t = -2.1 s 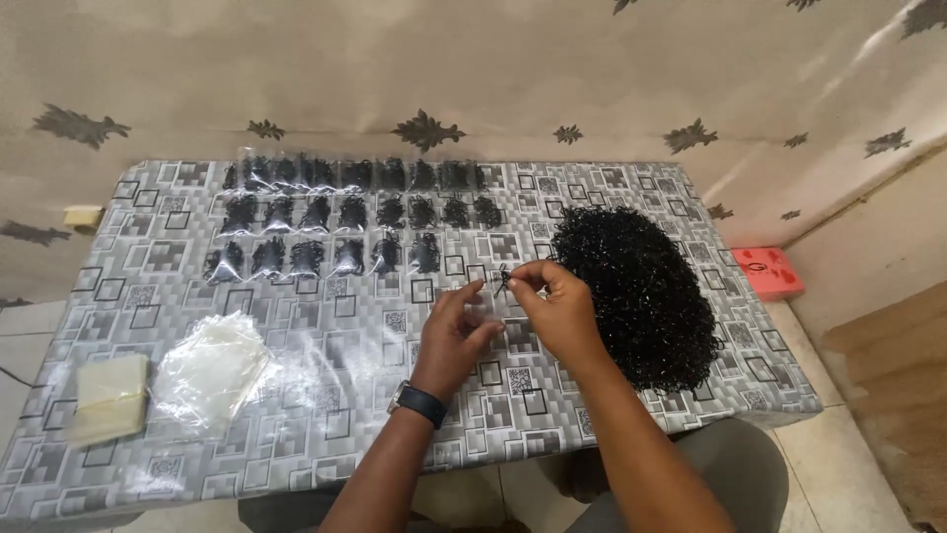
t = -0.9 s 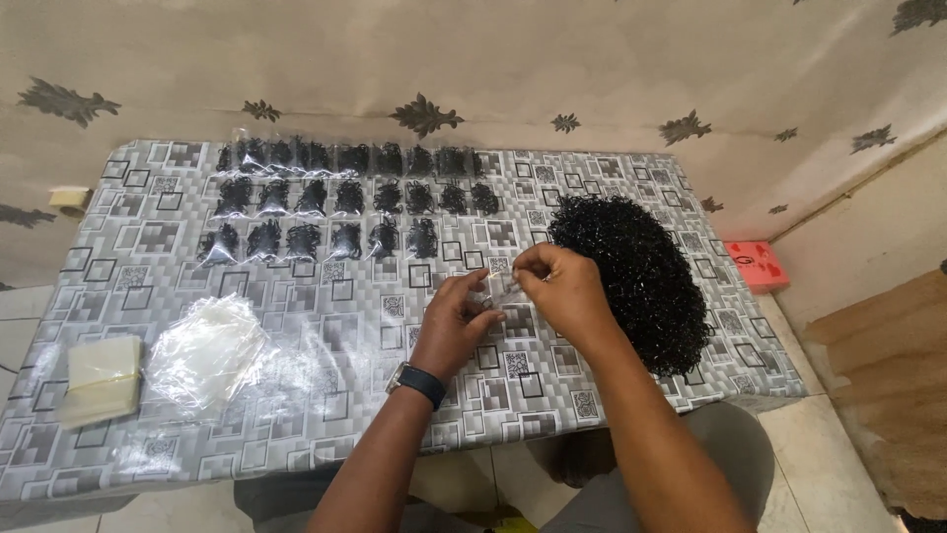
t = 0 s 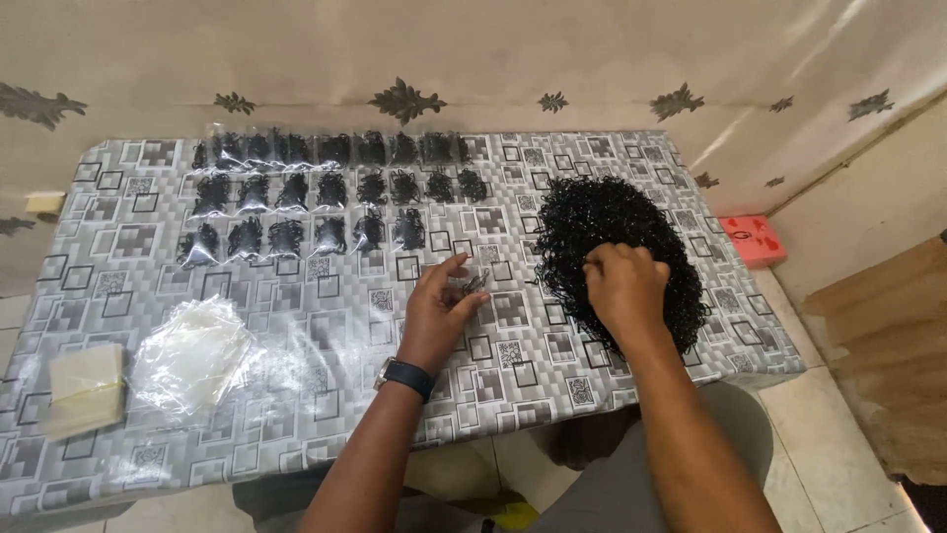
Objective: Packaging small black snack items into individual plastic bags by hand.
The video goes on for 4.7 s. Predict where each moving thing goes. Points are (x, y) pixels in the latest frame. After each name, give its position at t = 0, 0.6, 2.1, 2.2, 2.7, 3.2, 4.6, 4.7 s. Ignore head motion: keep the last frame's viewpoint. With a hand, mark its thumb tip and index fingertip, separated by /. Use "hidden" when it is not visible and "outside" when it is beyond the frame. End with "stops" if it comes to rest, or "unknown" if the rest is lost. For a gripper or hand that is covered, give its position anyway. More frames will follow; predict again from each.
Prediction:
right hand: (592, 271)/(591, 262) (508, 268)/(504, 261) (560, 253)/(563, 239) (588, 271)/(598, 248) (581, 253)/(582, 243) (503, 260)/(497, 252) (520, 256)/(515, 246) (511, 260)/(507, 252)

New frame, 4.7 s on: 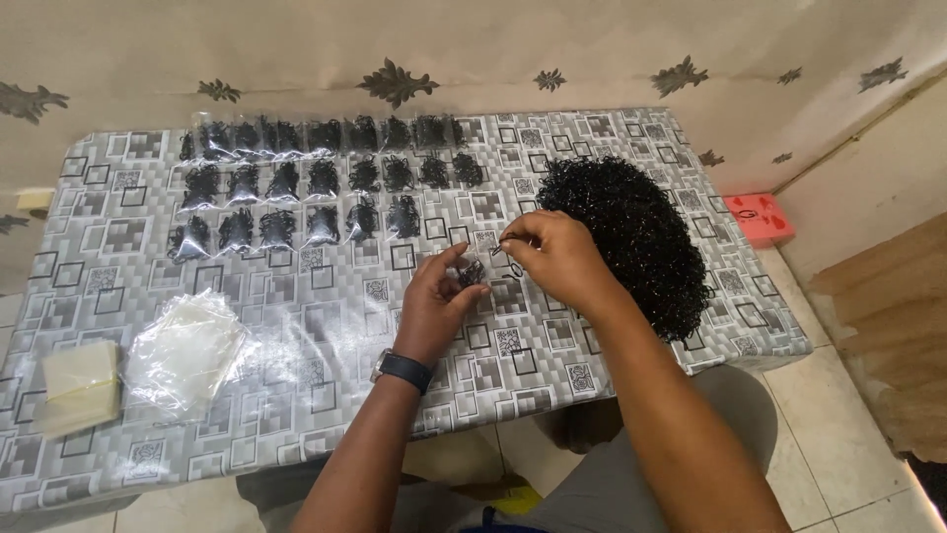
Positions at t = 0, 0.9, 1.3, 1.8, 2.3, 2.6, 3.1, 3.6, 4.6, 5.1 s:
small clear plastic bag: (469, 272) (466, 271) (468, 273) (468, 273) (467, 271) (463, 266) (447, 258) (450, 258) (457, 267) (457, 265)
left hand: (488, 291)/(464, 245) (484, 287)/(460, 241) (485, 290)/(461, 244) (487, 290)/(463, 243) (484, 288)/(461, 242) (483, 287)/(458, 239) (463, 276)/(437, 231) (465, 275)/(445, 228) (474, 289)/(450, 237) (472, 288)/(446, 239)
right hand: (507, 248)/(504, 239) (559, 254)/(563, 238) (562, 250)/(560, 244) (494, 241)/(492, 223) (493, 244)/(490, 236) (497, 228)/(491, 229) (555, 269)/(558, 251) (517, 230)/(519, 214) (485, 240)/(474, 231) (477, 238)/(464, 232)

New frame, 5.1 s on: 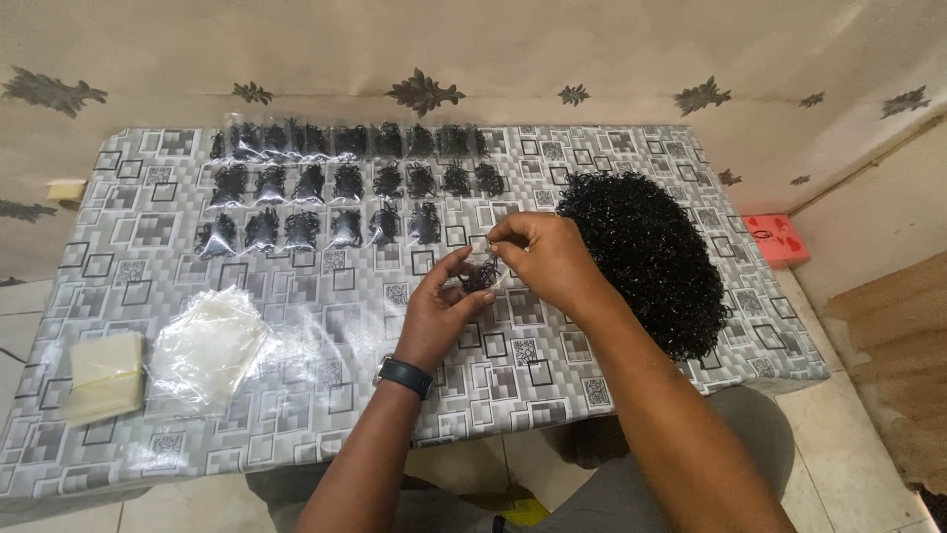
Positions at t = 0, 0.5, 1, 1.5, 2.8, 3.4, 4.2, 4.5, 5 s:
left hand: (491, 297)/(467, 248) (491, 295)/(464, 245) (472, 282)/(466, 258) (480, 291)/(470, 262) (493, 306)/(489, 270) (487, 289)/(485, 278) (491, 302)/(485, 280) (493, 302)/(487, 279) (477, 279)/(473, 261)
right hand: (500, 249)/(487, 241) (526, 236)/(513, 225) (585, 270)/(578, 262) (585, 272)/(584, 263) (509, 270)/(492, 263) (571, 278)/(564, 268) (500, 266)/(490, 257) (500, 261)/(489, 254) (521, 253)/(507, 241)

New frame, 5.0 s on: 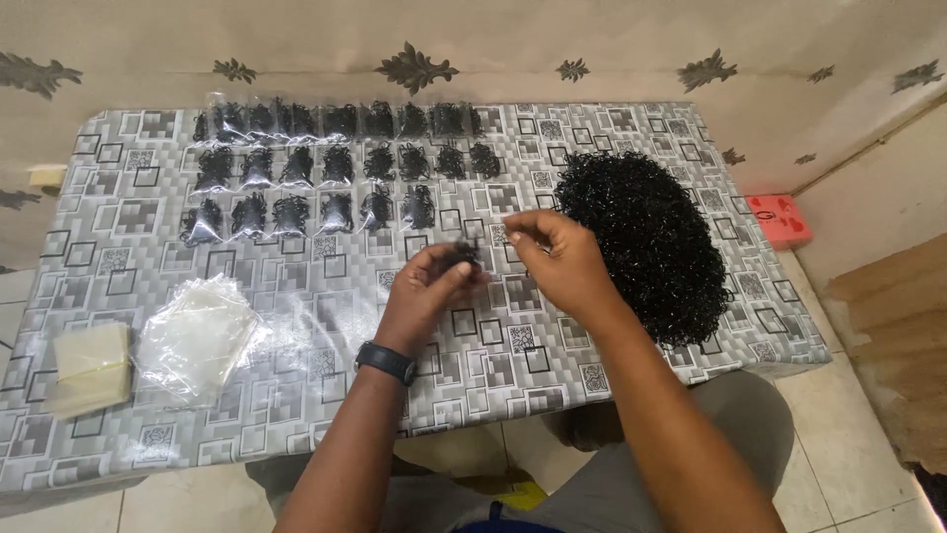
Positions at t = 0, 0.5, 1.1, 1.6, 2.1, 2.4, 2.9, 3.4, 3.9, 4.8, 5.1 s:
small clear plastic bag: (463, 256) (465, 259) (457, 261) (471, 272) (469, 272) (466, 267) (478, 278) stops
left hand: (471, 266)/(467, 248) (472, 267)/(465, 244) (474, 270)/(469, 255) (482, 283)/(478, 266) (478, 283)/(473, 263) (474, 277)/(476, 262) (483, 289)/(484, 271) (486, 291)/(488, 270) (485, 290)/(487, 270) (481, 288)/(483, 264) (482, 286)/(482, 261)
right hand: (517, 239)/(502, 226) (511, 282)/(516, 263) (552, 271)/(553, 265) (526, 238)/(523, 227) (508, 242)/(500, 233) (570, 274)/(565, 260) (535, 250)/(526, 233) (509, 258)/(489, 251) (519, 258)/(493, 239) (523, 267)/(488, 245) (525, 272)/(484, 247)

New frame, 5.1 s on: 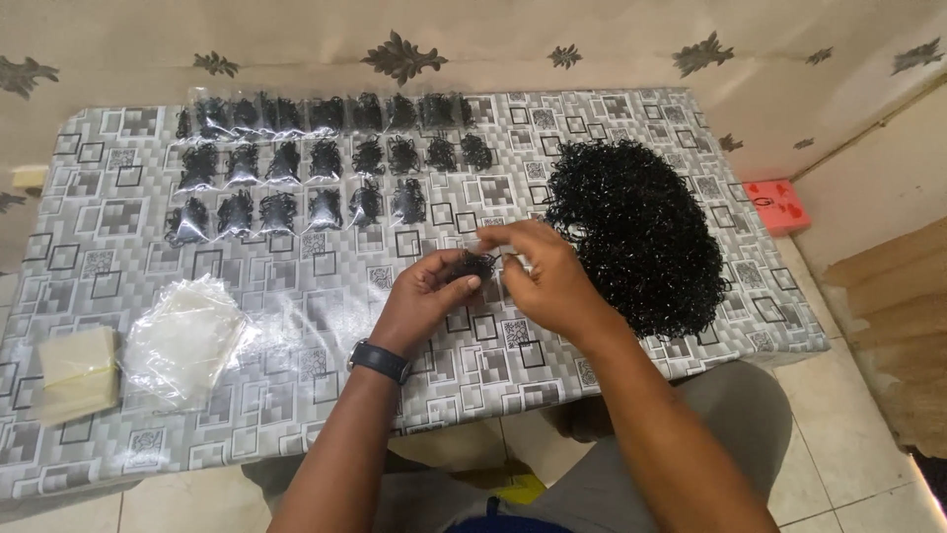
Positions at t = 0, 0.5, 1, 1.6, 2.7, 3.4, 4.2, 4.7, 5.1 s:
small clear plastic bag: (472, 266) (475, 269) (468, 222) (453, 197) stops
left hand: (476, 279)/(475, 254) (470, 265)/(478, 261) (439, 253)/(407, 220) (434, 247)/(410, 218) (438, 254)/(422, 227) (469, 277)/(472, 253) outside/(598, 469) (188, 357)/(192, 375) (265, 328)/(263, 309)
right hand: (519, 265)/(477, 240) (494, 255)/(489, 252) (478, 228)/(482, 215) (448, 236)/(453, 211) (516, 233)/(526, 203) (526, 272)/(516, 259) (527, 264)/(526, 243) (525, 268)/(524, 249) (527, 270)/(521, 250)

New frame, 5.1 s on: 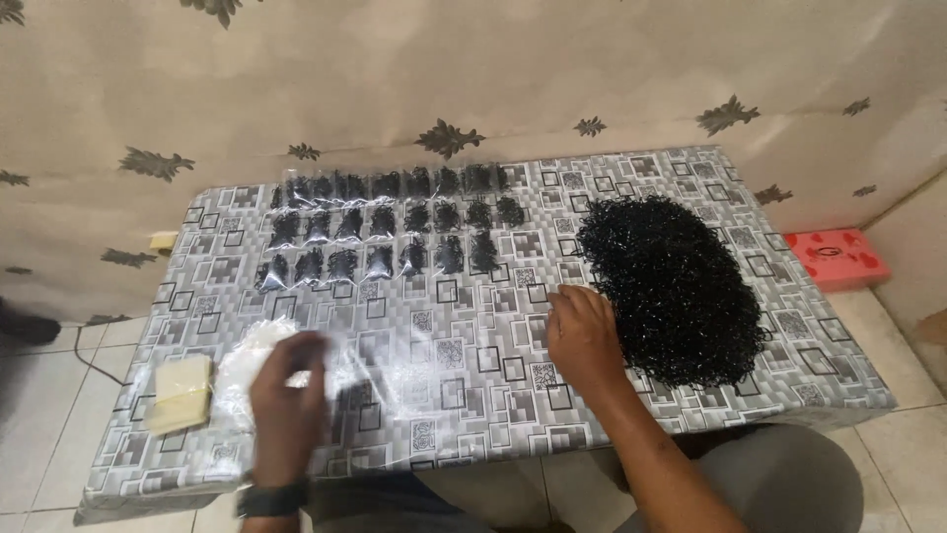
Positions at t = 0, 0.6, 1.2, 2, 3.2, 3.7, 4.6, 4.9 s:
small clear plastic bag: (334, 363) (539, 328) (545, 327) (553, 326) (550, 312) (559, 301) (541, 299) (539, 298)
left hand: (325, 358)/(324, 342) (527, 305)/(533, 315) (537, 317)/(544, 310) (551, 315)/(547, 310) (546, 316)/(540, 277) (566, 317)/(559, 281) (557, 315)/(541, 270) (557, 319)/(540, 272)
right hand: (555, 315)/(549, 296) (554, 315)/(552, 318) (546, 318)/(526, 285) (567, 302)/(561, 307) (552, 327)/(535, 317) (581, 308)/(571, 289) (577, 268)/(570, 262) (576, 279)/(570, 278)

